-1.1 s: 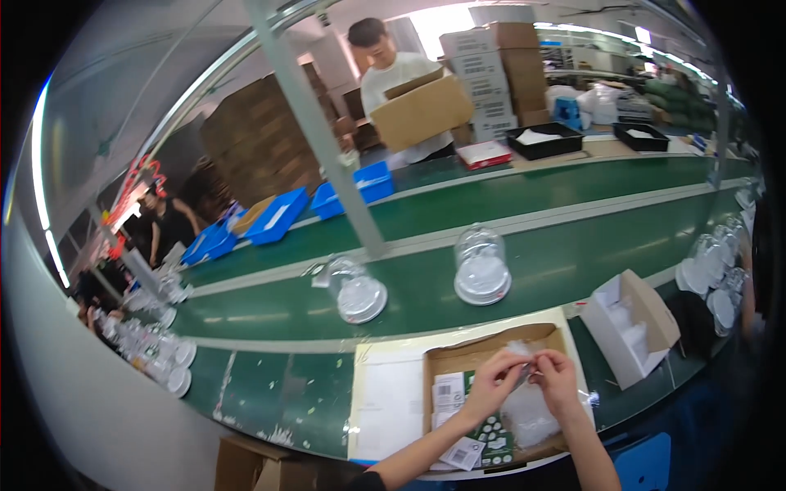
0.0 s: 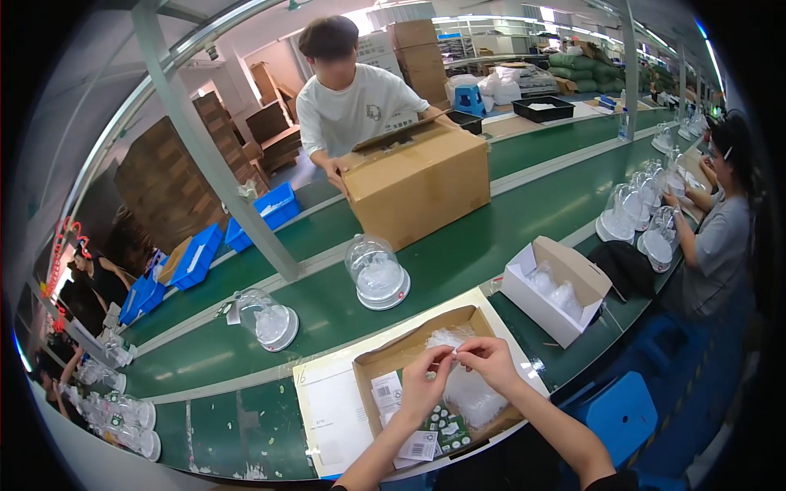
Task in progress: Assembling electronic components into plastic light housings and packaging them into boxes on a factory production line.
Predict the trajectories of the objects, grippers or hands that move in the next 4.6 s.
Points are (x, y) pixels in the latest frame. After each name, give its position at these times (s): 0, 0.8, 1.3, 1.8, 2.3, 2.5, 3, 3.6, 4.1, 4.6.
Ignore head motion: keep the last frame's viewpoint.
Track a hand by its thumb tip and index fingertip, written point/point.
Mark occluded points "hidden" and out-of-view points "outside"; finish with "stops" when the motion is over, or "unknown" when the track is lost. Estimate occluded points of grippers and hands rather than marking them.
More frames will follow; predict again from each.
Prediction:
green hang tag with plastic loop: (450, 361) (447, 433) (378, 437) (336, 314) (335, 276) (331, 275) (330, 267) (309, 272) (292, 287) (292, 287)
shallow cardboard tray of tags and fasteners: (436, 390) (436, 390) (436, 390) (436, 390) (436, 390) (436, 390) (436, 390) (436, 390) (437, 387) (405, 382)
small open white box of parts: (553, 291) (553, 291) (553, 291) (553, 291) (553, 291) (553, 291) (553, 291) (553, 291) (550, 289) (567, 278)
left hand: (452, 360)/(450, 350) (449, 404)/(438, 395) (395, 402)/(383, 384) (340, 308)/(337, 296) (331, 268)/(332, 256) (329, 269)/(330, 258) (337, 268)/(338, 260) (308, 276)/(310, 263) (375, 422)/(361, 393) (342, 406)/(330, 381)
right hand: (458, 356)/(457, 353) (462, 404)/(458, 400) (405, 395)/(405, 387) (351, 283)/(353, 286) (349, 255)/(352, 255) (347, 259)/(351, 258) (344, 265)/(348, 266) (332, 273)/(338, 274) (571, 330)/(573, 317) (587, 312)/(589, 299)

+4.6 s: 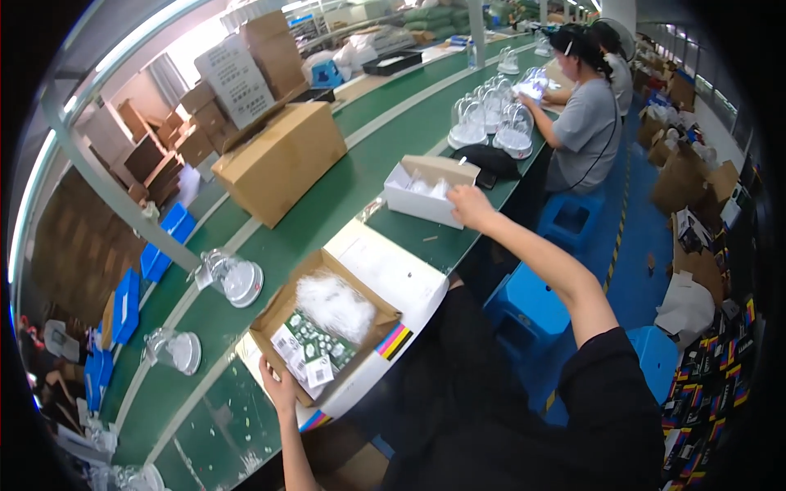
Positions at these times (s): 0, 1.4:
small open white box of parts: (429, 191) (465, 218)
left hand: (284, 370)/(266, 353) (231, 222)/(241, 219)
right hand: (457, 212)/(454, 201) (356, 125)/(357, 128)

